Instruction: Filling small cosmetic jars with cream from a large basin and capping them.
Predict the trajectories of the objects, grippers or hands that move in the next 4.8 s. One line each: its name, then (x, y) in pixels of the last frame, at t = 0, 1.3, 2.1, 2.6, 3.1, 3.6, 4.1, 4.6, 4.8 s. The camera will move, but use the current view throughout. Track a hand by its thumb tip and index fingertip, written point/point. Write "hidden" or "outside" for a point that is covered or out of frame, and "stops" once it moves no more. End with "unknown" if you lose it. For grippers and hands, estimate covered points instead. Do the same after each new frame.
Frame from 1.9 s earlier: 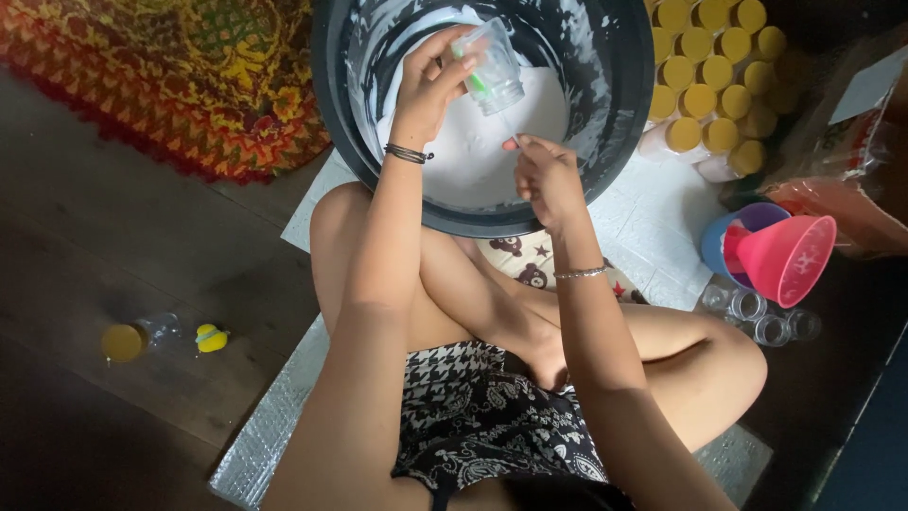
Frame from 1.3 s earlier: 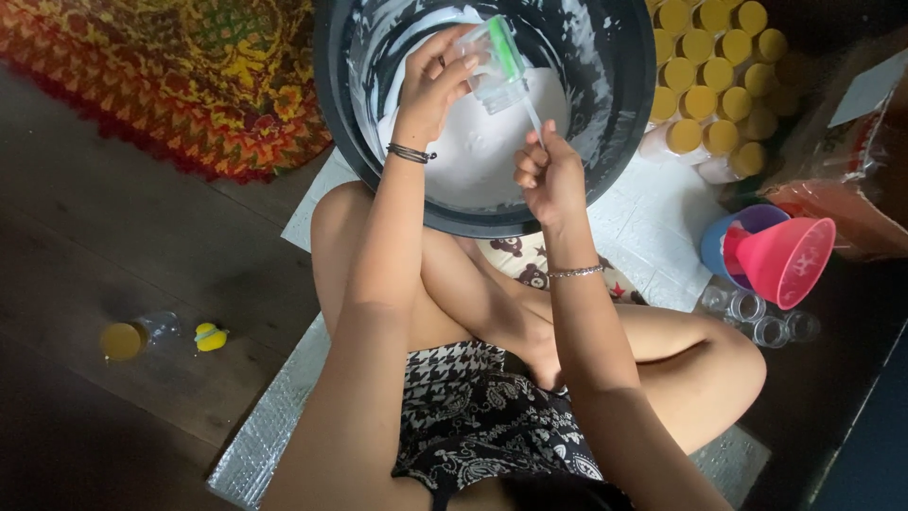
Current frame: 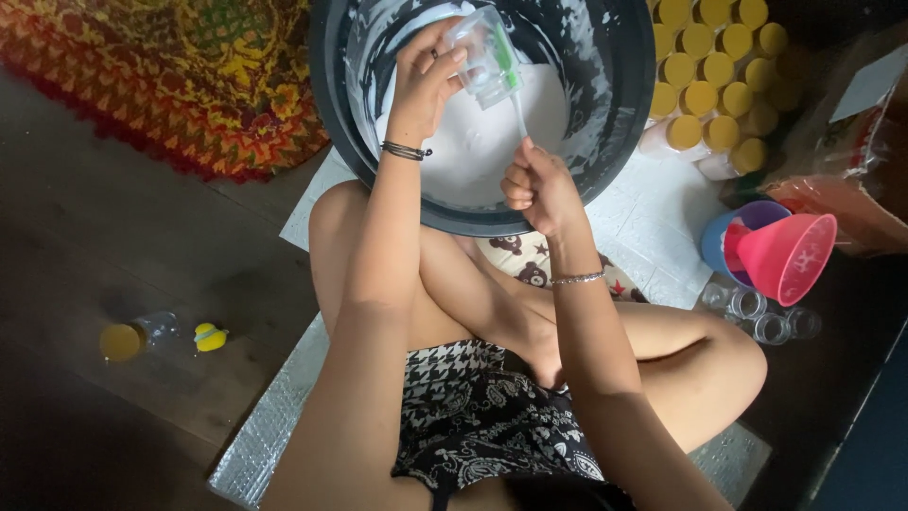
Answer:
clear plastic jar: (484, 57) (483, 54) (484, 60) (481, 60) (480, 63) (480, 53) (475, 47) (472, 46) (468, 46)
green spatula with clear handle: (515, 99) (503, 116) (508, 109) (505, 103) (512, 92) (508, 90) (506, 101) stops
left hand: (461, 60)/(461, 24) (461, 62)/(461, 24) (462, 68)/(463, 28) (459, 67)/(461, 27) (461, 67)/(463, 28) (455, 56)/(456, 21) (443, 43)/(452, 22) (436, 43)/(447, 29) (433, 43)/(443, 28)
right hand: (527, 140)/(534, 166) (527, 155)/(512, 149) (529, 144)/(525, 150) (526, 138)/(512, 150) (545, 123)/(520, 123) (517, 140)/(530, 105) (511, 142)/(547, 86) (645, 207)/(645, 211) (532, 248)/(545, 224)

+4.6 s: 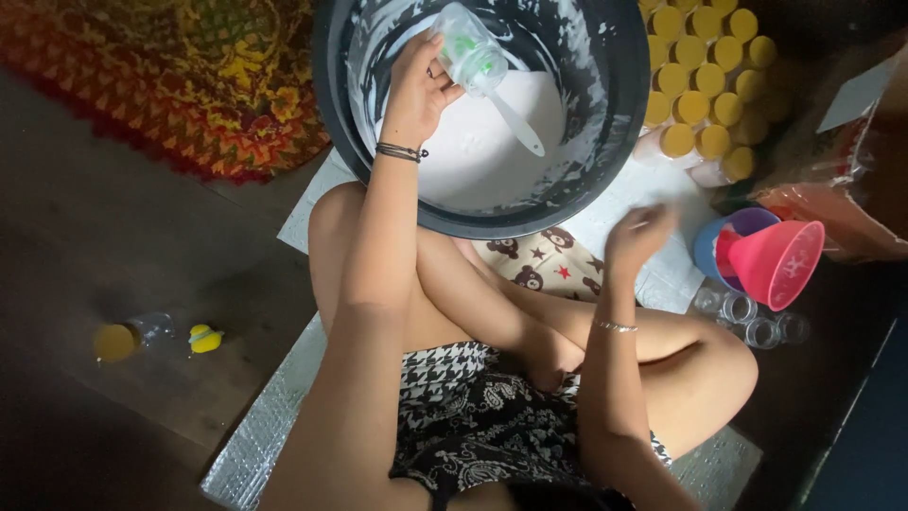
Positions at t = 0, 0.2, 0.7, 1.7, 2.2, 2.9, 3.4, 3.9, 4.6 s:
green spatula with clear handle: (502, 104) (497, 103) (492, 104) (495, 103) (509, 87) (495, 106) (513, 86) (497, 107) (511, 103)
left hand: (434, 47)/(445, 32) (431, 46)/(440, 31) (428, 50)/(439, 35) (438, 51)/(448, 35) (443, 53)/(451, 34) (451, 57)/(456, 34) stops
right hand: (640, 210)/(641, 214) (529, 251)/(541, 226) (548, 247)/(551, 241) (529, 138)/(521, 106) (537, 128)/(539, 96) (527, 139)/(514, 144) (530, 122)/(541, 90) (517, 133)/(504, 139) (535, 133)/(522, 154)

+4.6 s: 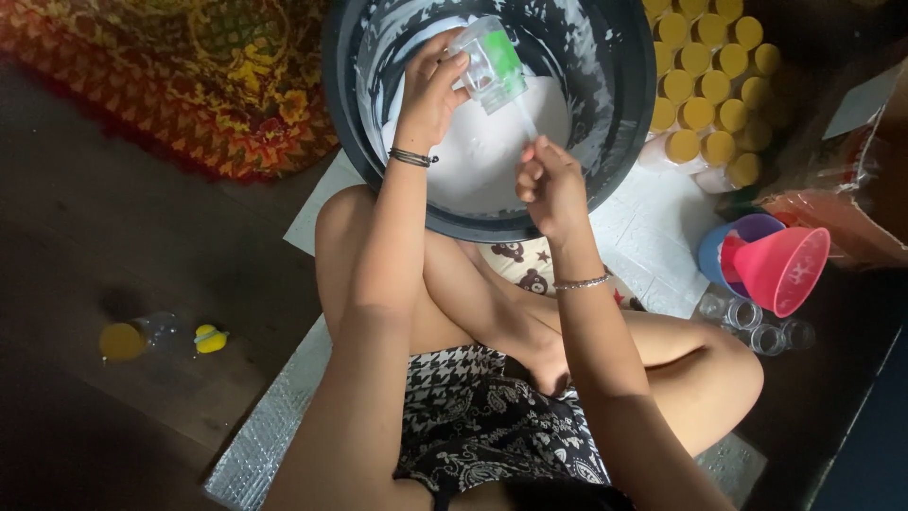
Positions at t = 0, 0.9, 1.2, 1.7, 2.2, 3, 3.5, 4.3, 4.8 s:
clear plastic jar: (488, 64) (482, 56) (483, 61) (478, 57) (482, 58) (487, 65) (485, 66) (472, 49) (473, 50)
green spatula with clear handle: (521, 106) (503, 126) (522, 115) (527, 106) (521, 121) (526, 106) (506, 123) (615, 98) (611, 102)
left hand: (463, 64)/(466, 34) (456, 61)/(458, 30) (457, 61)/(458, 31) (453, 60)/(456, 29) (457, 62)/(458, 31) (464, 66)/(465, 34) (458, 66)/(463, 35) (443, 53)/(445, 30) (444, 52)/(446, 32)
right hand: (544, 136)/(532, 157) (529, 167)/(515, 164) (543, 156)/(536, 171) (548, 150)/(555, 141) (552, 163)/(547, 152) (549, 141)/(548, 141) (536, 157)/(532, 165) (607, 167)/(616, 150) (607, 170)/(612, 153)

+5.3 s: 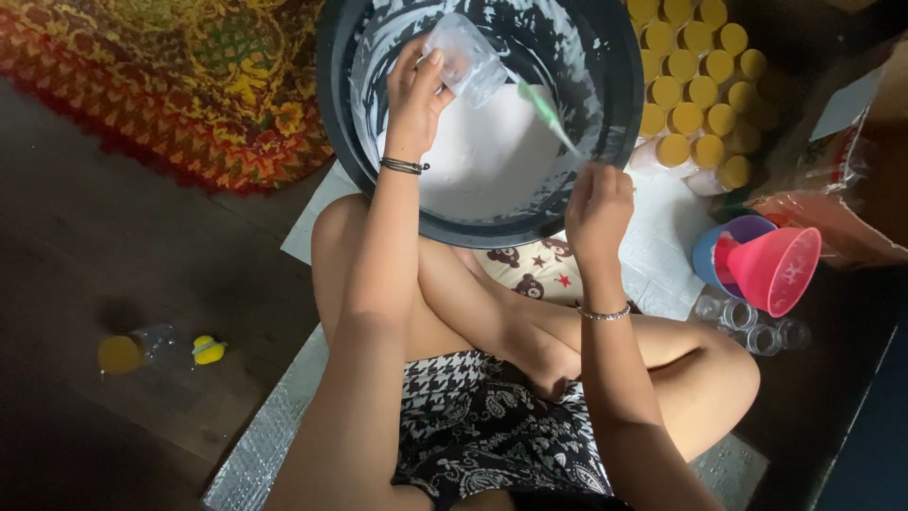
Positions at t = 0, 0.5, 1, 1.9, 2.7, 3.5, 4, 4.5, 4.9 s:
clear plastic jar: (464, 60) (483, 79) (491, 82) (489, 85) (486, 85) (490, 85) (486, 78) stops
green spatula with clear handle: (556, 129) (521, 117) (506, 129) (526, 117) (498, 123) (516, 119) (504, 136) (519, 122) (517, 119)
left hand: (436, 61)/(438, 41) (456, 73)/(458, 52) (469, 76)/(474, 51) (469, 76)/(474, 51) (472, 84)/(474, 53) (476, 87)/(476, 53) (468, 78)/(467, 45) stops
right hand: (583, 177)/(586, 167) (548, 157)/(549, 149) (525, 159)/(516, 151) (558, 144)/(551, 129) (518, 156)/(509, 169) (546, 147)/(541, 151) (527, 172)/(511, 179) (541, 158)/(535, 154) (542, 145)/(540, 143)

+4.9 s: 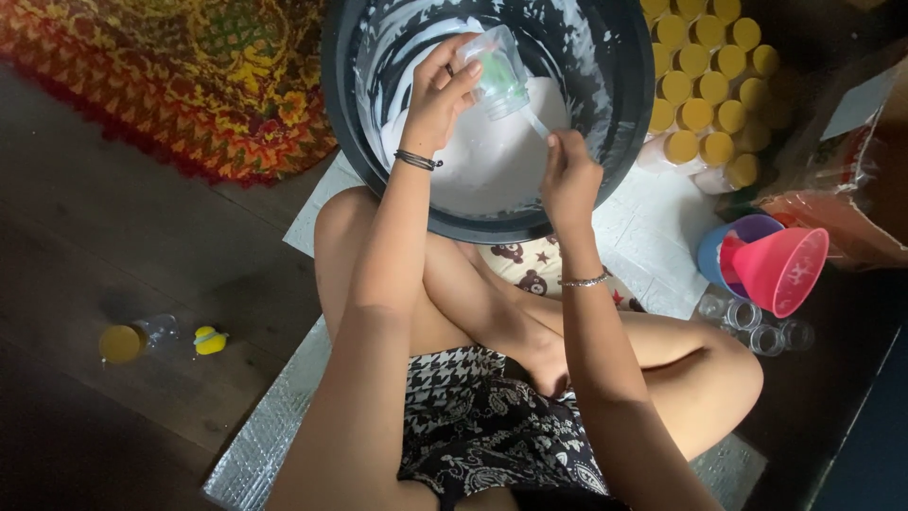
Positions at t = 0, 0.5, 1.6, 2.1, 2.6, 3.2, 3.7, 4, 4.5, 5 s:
clear plastic jar: (494, 72) (494, 65) (496, 72) (494, 65) (494, 66) (496, 64) (487, 60) (485, 59) (481, 58) (479, 53)
green spatula with clear handle: (528, 114) (512, 127) (525, 118) (523, 122) (544, 113) (539, 131) (615, 112) (664, 85) (596, 112) (605, 124)
left hand: (477, 72)/(477, 39) (475, 68)/(474, 35) (478, 73)/(479, 40) (475, 71)/(472, 34) (476, 70)/(474, 35) (474, 72)/(475, 37) (463, 59)/(463, 41) (459, 59)/(460, 50) (453, 58)/(454, 47) (452, 60)/(452, 29)
right hand: (552, 140)/(550, 139) (535, 168)/(517, 176) (546, 142)/(539, 150) (548, 160)/(518, 164) (580, 142)/(572, 123) (583, 149)/(571, 155) (655, 149)/(647, 143) (628, 173)/(655, 138) (603, 171)/(602, 163) (622, 168)/(605, 165)

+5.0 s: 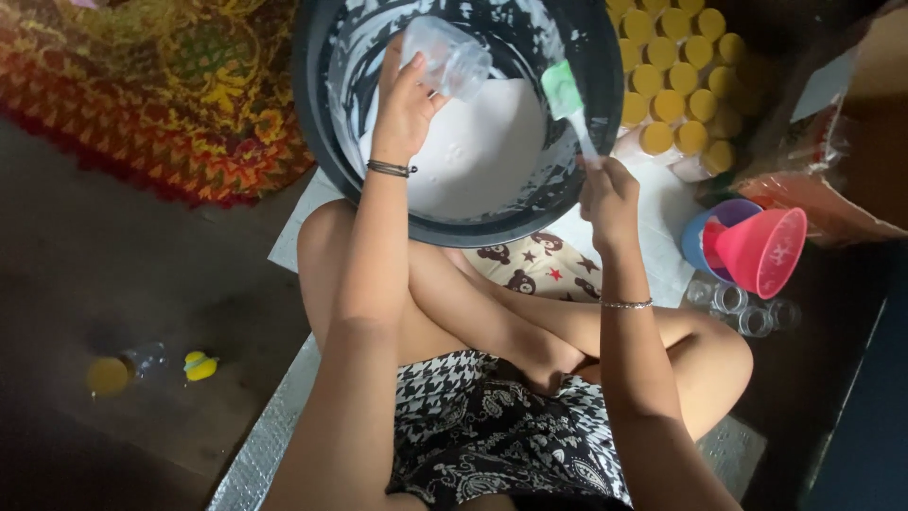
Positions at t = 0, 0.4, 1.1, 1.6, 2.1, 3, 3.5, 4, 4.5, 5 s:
clear plastic jar: (445, 58) (421, 50) (402, 31) (407, 35) (437, 72) (650, 91) (880, 183) (887, 176) stops
green spatula with clear handle: (576, 121) (632, 131) (713, 228) (701, 238) hidden hidden hidden hidden hidden hidden
left hand: (419, 67)/(417, 37) (386, 73)/(405, 57) (379, 72)/(393, 36) (392, 77)/(402, 41) (437, 113)/(425, 58) (430, 92)/(424, 47) (412, 80)/(405, 36) stops
right hand: (596, 163)/(579, 161) (640, 190)/(633, 181) (698, 247)/(696, 240) (705, 248)/(695, 245) (628, 183)/(637, 160) (628, 122)/(670, 86) (891, 165)/outside (698, 147)/(740, 121) (584, 119)/(611, 101) (599, 127)/(625, 118)

